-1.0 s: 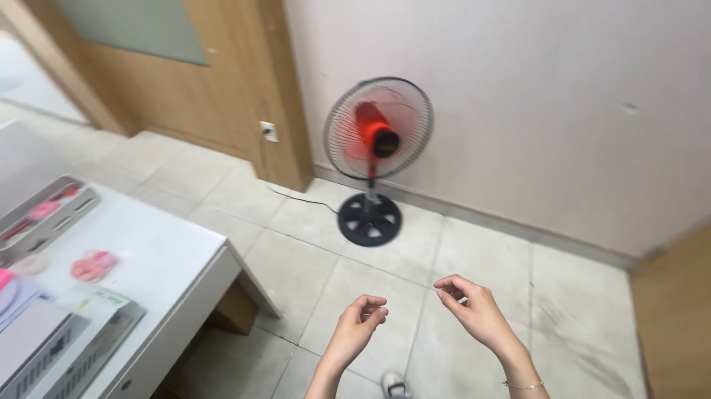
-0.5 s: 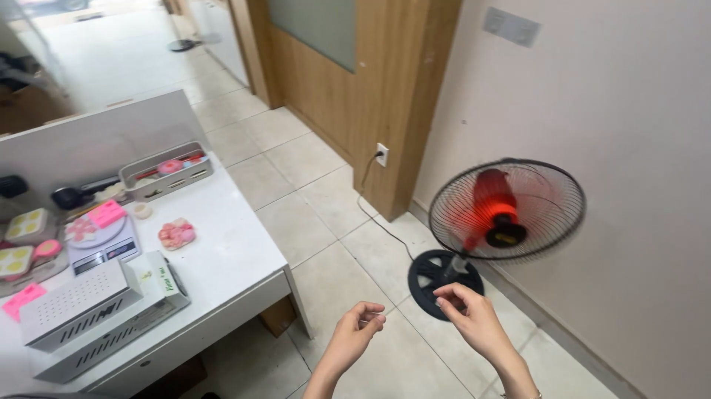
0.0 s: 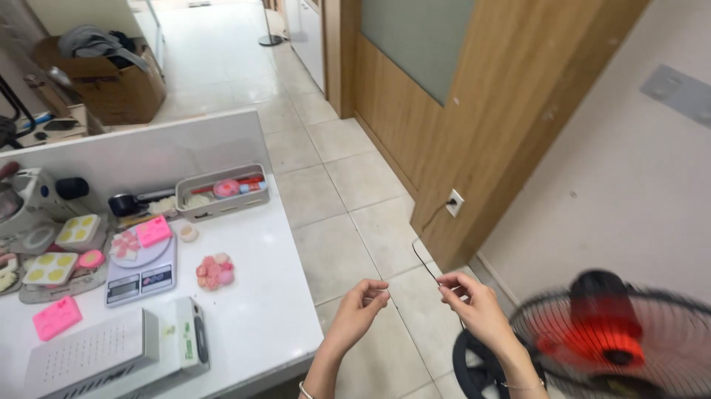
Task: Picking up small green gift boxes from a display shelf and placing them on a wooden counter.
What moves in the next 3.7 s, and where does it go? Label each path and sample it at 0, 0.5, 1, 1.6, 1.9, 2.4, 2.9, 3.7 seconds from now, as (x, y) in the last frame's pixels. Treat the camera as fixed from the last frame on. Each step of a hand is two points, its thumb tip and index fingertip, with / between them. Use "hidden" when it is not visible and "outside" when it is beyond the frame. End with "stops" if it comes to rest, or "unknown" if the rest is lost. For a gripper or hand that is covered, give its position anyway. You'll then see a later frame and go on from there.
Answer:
left hand: (386, 294)/(386, 289) (360, 177)/(361, 178) (346, 105)/(345, 108) (319, 73)/(319, 77) (304, 50)/(305, 53) (299, 14)/(299, 17) (295, 1)/(296, 4) outside
right hand: (441, 285)/(438, 279) (398, 170)/(396, 168) (377, 96)/(373, 97) (342, 64)/(340, 66) (324, 44)/(323, 46) (313, 11)/(311, 12) outside outside

